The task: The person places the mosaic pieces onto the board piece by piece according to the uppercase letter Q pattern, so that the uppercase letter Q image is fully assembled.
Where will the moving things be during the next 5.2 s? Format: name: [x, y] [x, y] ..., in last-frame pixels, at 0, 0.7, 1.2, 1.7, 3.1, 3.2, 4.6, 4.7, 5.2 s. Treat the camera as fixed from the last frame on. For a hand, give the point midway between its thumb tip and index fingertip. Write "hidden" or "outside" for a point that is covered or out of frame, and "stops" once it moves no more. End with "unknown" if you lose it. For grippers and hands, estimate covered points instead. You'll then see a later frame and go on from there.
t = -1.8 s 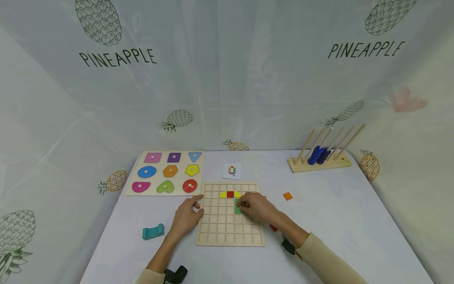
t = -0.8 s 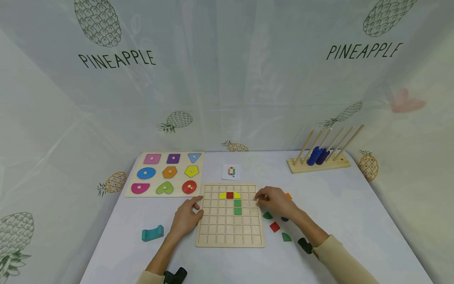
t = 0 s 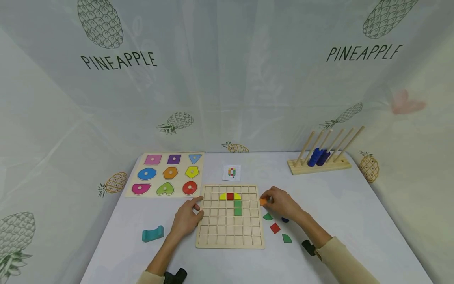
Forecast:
orange square tile: [263, 201] [263, 204] [259, 203] [246, 204] [222, 204] stops
right hand: [265, 205] [265, 206] [261, 204] [249, 204] [223, 205] [222, 204] [222, 206] [223, 205] [258, 197]

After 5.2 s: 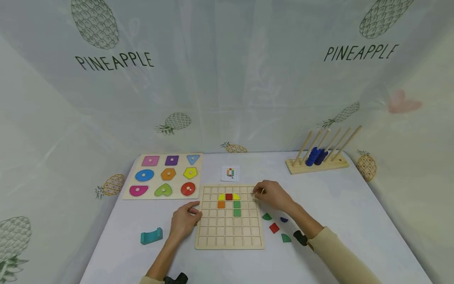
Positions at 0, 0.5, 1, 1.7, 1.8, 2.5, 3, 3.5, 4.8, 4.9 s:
orange square tile: [286, 198] [286, 198] [286, 196] [274, 198] [269, 199] [231, 208] [222, 212] stops
right hand: [256, 197] [285, 197] [289, 200] [278, 200] [272, 200] [233, 208] [222, 214] [221, 215] [236, 209] [243, 208]

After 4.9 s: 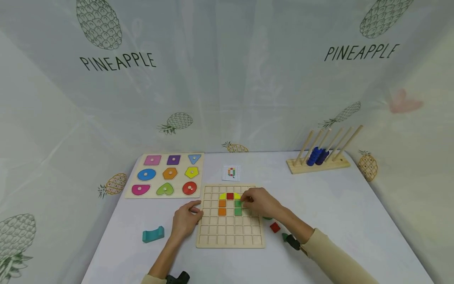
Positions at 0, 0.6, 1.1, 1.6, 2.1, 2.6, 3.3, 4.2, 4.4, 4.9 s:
green quarter-circle tile: [267, 219] [267, 219] [267, 216] [266, 215] [252, 212] [230, 216] [221, 220] stops
right hand: [244, 207] [269, 218] [271, 220] [269, 219] [253, 215] [231, 219] [220, 222] [221, 222] [222, 221] [240, 212]

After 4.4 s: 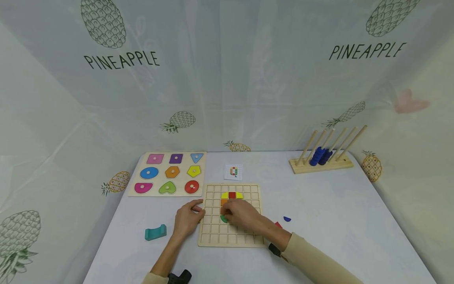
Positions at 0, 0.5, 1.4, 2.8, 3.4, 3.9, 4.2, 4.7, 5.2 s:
red square tile: [278, 225] [278, 225] [278, 225] [276, 224] [272, 218] [260, 214] [247, 215] [235, 215] [232, 218]
right hand: [224, 220] [242, 211] [281, 213] [279, 227] [276, 221] [260, 217] [250, 218] [236, 218] [233, 219]

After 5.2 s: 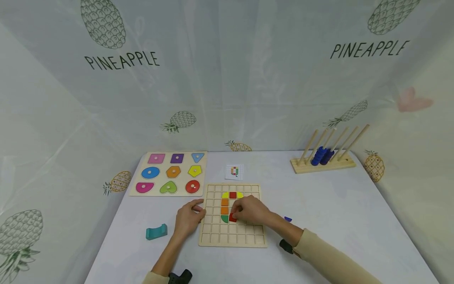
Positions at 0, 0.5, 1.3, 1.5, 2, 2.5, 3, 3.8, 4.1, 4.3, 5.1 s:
green quarter-circle tile: [289, 238] [289, 238] [289, 238] [289, 238] [289, 238] [289, 238] [289, 238] [284, 234] [282, 234] [276, 230] [251, 223]
right hand: [234, 219] [232, 222] [253, 213] [265, 213] [287, 220] [287, 221] [285, 233] [286, 241] [284, 238] [278, 235] [251, 226]

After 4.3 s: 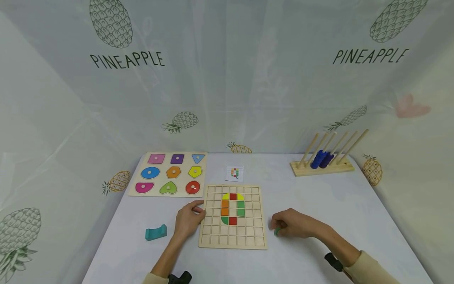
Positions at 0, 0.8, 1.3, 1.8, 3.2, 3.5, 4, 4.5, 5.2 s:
green quarter-circle tile: [277, 232] [252, 225] [243, 222] stops
blue semicircle tile: hidden hidden hidden [284, 219] hidden hidden [283, 218] [283, 218] [261, 221]
right hand: [278, 237] [253, 228] [243, 225] [243, 224] [247, 222] [267, 216] [285, 224] [285, 223] [263, 225]

